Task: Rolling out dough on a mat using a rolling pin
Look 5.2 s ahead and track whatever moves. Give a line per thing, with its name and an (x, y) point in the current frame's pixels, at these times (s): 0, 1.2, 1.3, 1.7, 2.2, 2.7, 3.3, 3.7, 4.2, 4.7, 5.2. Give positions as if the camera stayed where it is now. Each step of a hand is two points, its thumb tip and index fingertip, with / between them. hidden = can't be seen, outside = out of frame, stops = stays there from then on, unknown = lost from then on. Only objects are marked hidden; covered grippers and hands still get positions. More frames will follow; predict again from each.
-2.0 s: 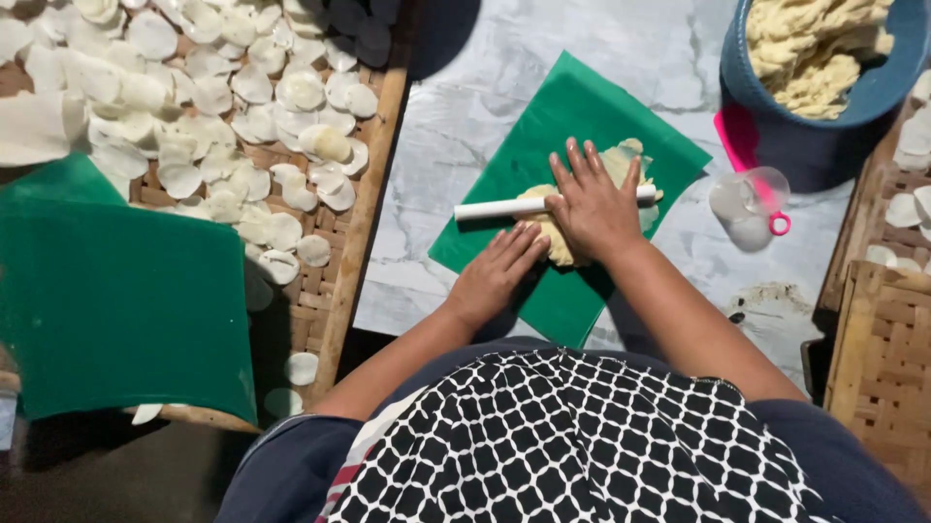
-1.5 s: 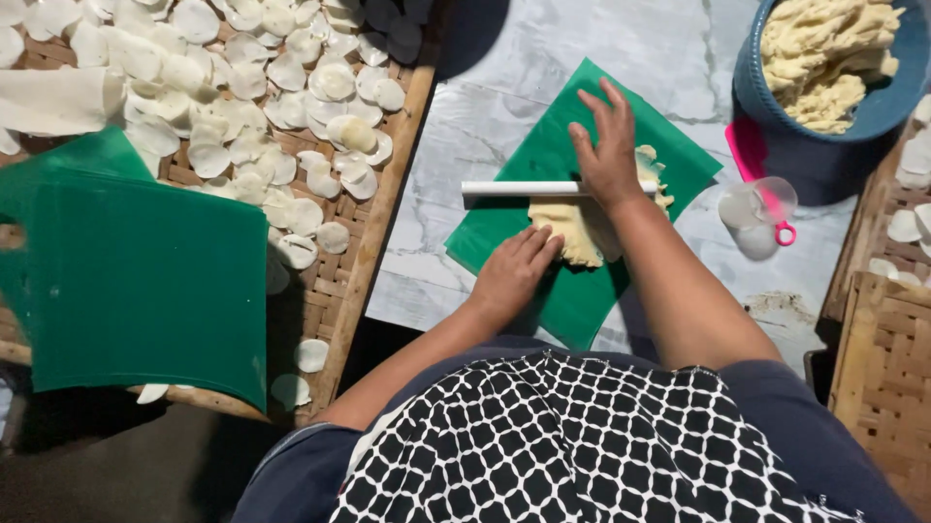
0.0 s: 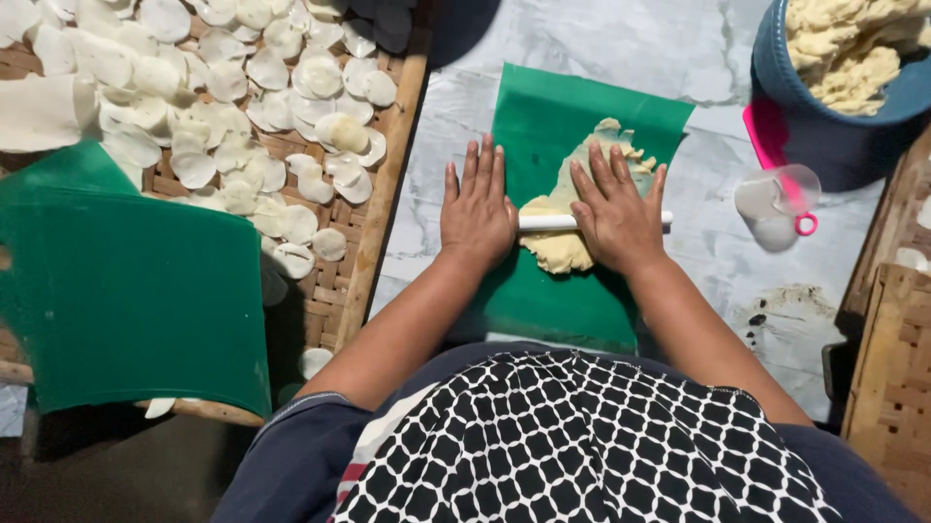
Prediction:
white rolling pin: (570, 222) (566, 196) (563, 196) (563, 210) (564, 199) (564, 180) (570, 153) (569, 152) (606, 222) (611, 200) (613, 174)
left hand: (506, 199)/(499, 149) (520, 142)/(507, 94) (518, 133)/(501, 88) (529, 179)/(509, 128) (520, 194)/(518, 164) (514, 141)/(506, 91) (532, 94)/(522, 61) (519, 156)/(521, 141) (575, 202)/(583, 190) (590, 152)/(598, 102) (524, 129)/(530, 90)
right hand: (573, 202)/(572, 164) (567, 150)/(578, 102) (563, 143)/(578, 93) (562, 201)/(586, 155) (583, 205)/(580, 181) (572, 153)/(574, 104) (622, 93)/(626, 94) (609, 166)/(615, 148) (633, 249)/(638, 216) (637, 200)/(660, 161) (629, 197)/(641, 185)

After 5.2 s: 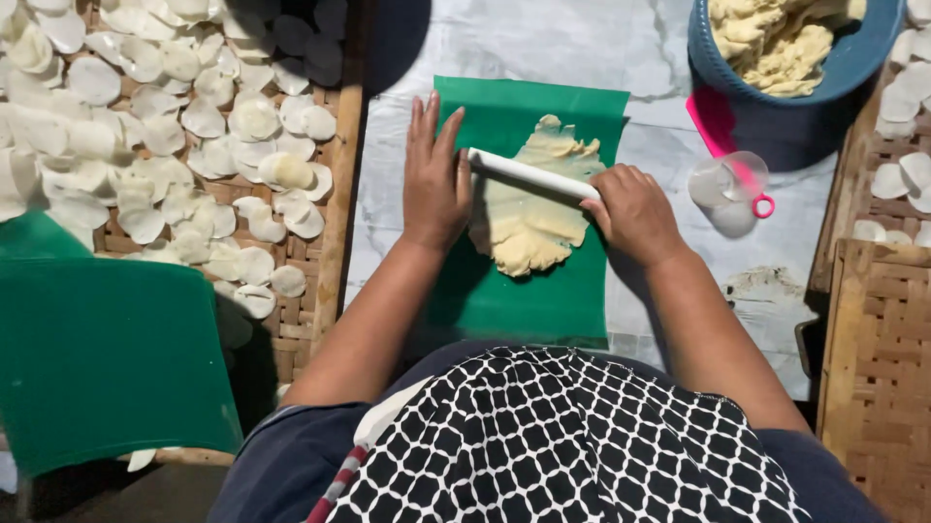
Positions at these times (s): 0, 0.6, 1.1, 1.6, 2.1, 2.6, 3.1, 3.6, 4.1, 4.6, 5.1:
white rolling pin: (560, 183) (530, 240) (525, 225) (521, 229) (515, 209) (504, 192) (505, 170) (507, 168) (515, 164) (517, 149) (501, 211)
left hand: (463, 150)/(462, 112) (470, 233)/(461, 183) (467, 195)/(446, 150) (501, 269)/(512, 239) (494, 278)/(510, 255) (494, 272)/(505, 251) (494, 268)/(501, 251) (491, 216)/(487, 207) (471, 153)/(456, 112) (474, 157)/(464, 127) (453, 232)/(445, 206)
right hand: (583, 201)/(594, 189) (532, 242)/(519, 215) (512, 193)/(508, 148) (509, 215)/(517, 166) (474, 151)/(475, 105) (469, 134)/(474, 80) (469, 100)/(491, 47) (541, 192)/(533, 179) (531, 167)/(548, 117) (536, 161)/(536, 141) (510, 215)/(489, 190)

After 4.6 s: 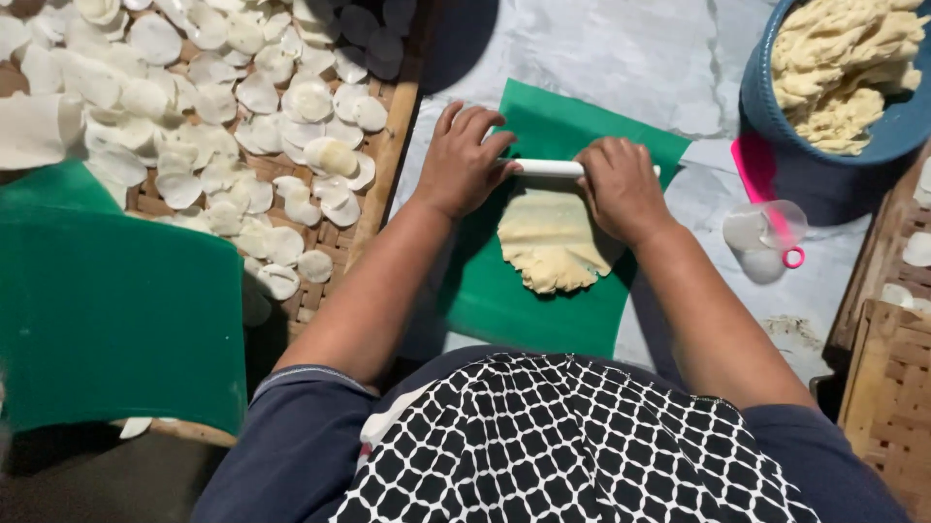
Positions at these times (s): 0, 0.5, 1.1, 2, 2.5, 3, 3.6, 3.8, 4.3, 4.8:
white rolling pin: (560, 169) (540, 227) (517, 199) (568, 235) (582, 195) (577, 179) (580, 141) (570, 143) (559, 251) (547, 249)
flattened piece of pale yellow dough: (560, 221) (563, 222) (556, 220) (576, 217) (570, 218) (573, 216) (576, 206) stops
left hand: (516, 170)/(513, 139) (488, 242)/(485, 215) (465, 181)/(441, 135) (540, 227)/(546, 195) (544, 142)/(551, 88) (563, 165)/(562, 114) (575, 85)/(572, 21) (565, 217)/(571, 187) (518, 240)/(518, 198) (496, 224)/(491, 176)
right hand: (577, 183)/(580, 163) (547, 233)/(530, 205) (498, 149)/(493, 94) (598, 245)/(604, 210) (615, 148)/(633, 100) (632, 175)/(656, 133) (642, 102)/(655, 69) (606, 169)/(617, 146) (602, 269)/(593, 245) (576, 244)/(577, 205)

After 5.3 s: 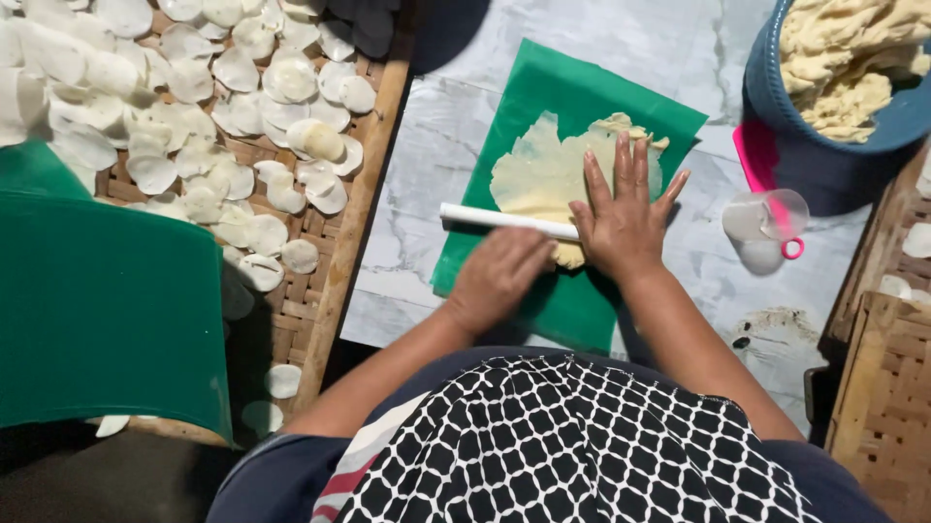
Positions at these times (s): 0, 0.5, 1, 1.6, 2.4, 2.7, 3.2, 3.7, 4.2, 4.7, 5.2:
white rolling pin: (541, 228) (544, 215) (535, 209) (549, 198) (546, 183) (546, 176) (551, 173) (553, 154) (548, 136) (548, 131) (545, 129)
flattened piece of pale yellow dough: (572, 186) (574, 177) (562, 174) (569, 182) (565, 181) (566, 182) (565, 186) (565, 185) (556, 184) stops
left hand: (540, 265)/(556, 245) (538, 272)/(554, 256) (525, 256)/(541, 232) (491, 188)/(497, 179) (498, 155)/(493, 101) (507, 127)/(487, 72) (511, 136)/(498, 88) (519, 107)/(502, 47) (499, 84)/(488, 29) (503, 61)/outside (507, 126)/(509, 83)
right hand: (572, 200)/(586, 155) (539, 171)/(549, 123) (572, 153)/(576, 121) (592, 217)/(588, 189) (585, 143)/(587, 90) (580, 112)/(590, 58) (586, 133)/(595, 84) (608, 97)/(628, 43) (598, 89)/(611, 31) (603, 70)/(629, 7) (572, 148)/(580, 125)

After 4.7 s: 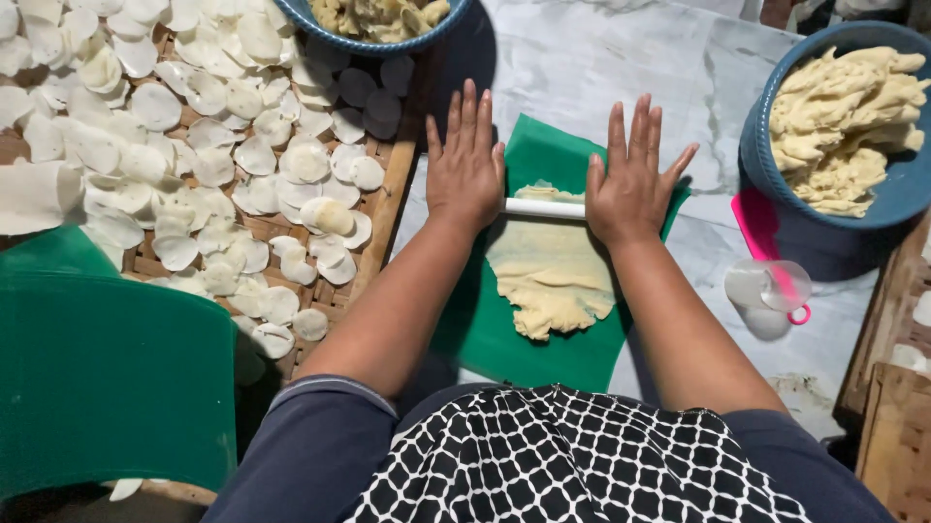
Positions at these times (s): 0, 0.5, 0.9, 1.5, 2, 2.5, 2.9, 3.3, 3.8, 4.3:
white rolling pin: (545, 209) (544, 206) (545, 272) (526, 227) (551, 247) (576, 277) (583, 251) (587, 260) (596, 223) (566, 299)
flattened piece of pale yellow dough: (554, 261) (553, 255) (564, 255) (557, 249) (572, 254) (587, 252) (587, 236) (574, 234) (559, 247) (556, 284)
green plastic mat: (554, 260) (554, 260) (554, 260) (554, 260) (561, 259) (569, 257) (576, 241) (566, 257) (549, 287) (549, 287)
left hand: (501, 146)/(485, 94) (507, 203)/(508, 167) (510, 282)/(504, 269) (487, 209)/(457, 168) (527, 277)/(538, 251) (553, 235)/(552, 190) (569, 203)/(560, 152) (550, 329)/(571, 299) (544, 330)/(571, 300) (538, 338)/(540, 305)
right hand: (596, 156)/(618, 103) (570, 223)/(576, 202) (586, 270)/(579, 259) (542, 170)/(544, 135) (590, 278)/(592, 254) (599, 291)/(603, 265) (616, 252)/(630, 206) (569, 246)/(578, 204) (594, 165)/(614, 111) (593, 300)/(608, 262)

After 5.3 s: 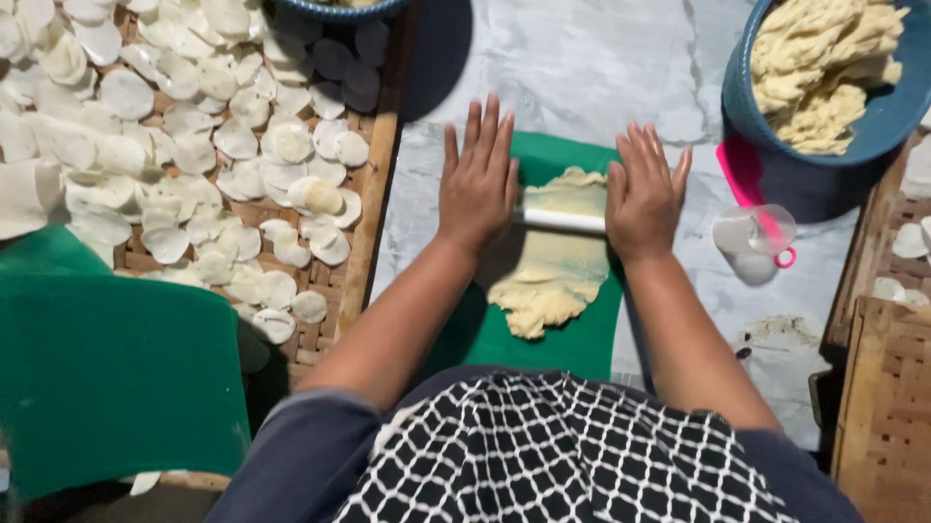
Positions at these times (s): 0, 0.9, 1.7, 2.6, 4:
white rolling pin: (561, 221) (561, 179) (560, 183) (560, 169) (571, 150)
flattened piece of pale yellow dough: (548, 251) (550, 237) stops
left hand: (515, 160)/(511, 113) (521, 134)/(512, 84) (523, 135)/(500, 83) (519, 88)/(481, 38) (547, 107)/(542, 56)
right hand: (616, 164)/(616, 140) (604, 141)/(608, 90) (603, 142)/(628, 97) (619, 93)/(664, 50) (591, 168)/(604, 146)

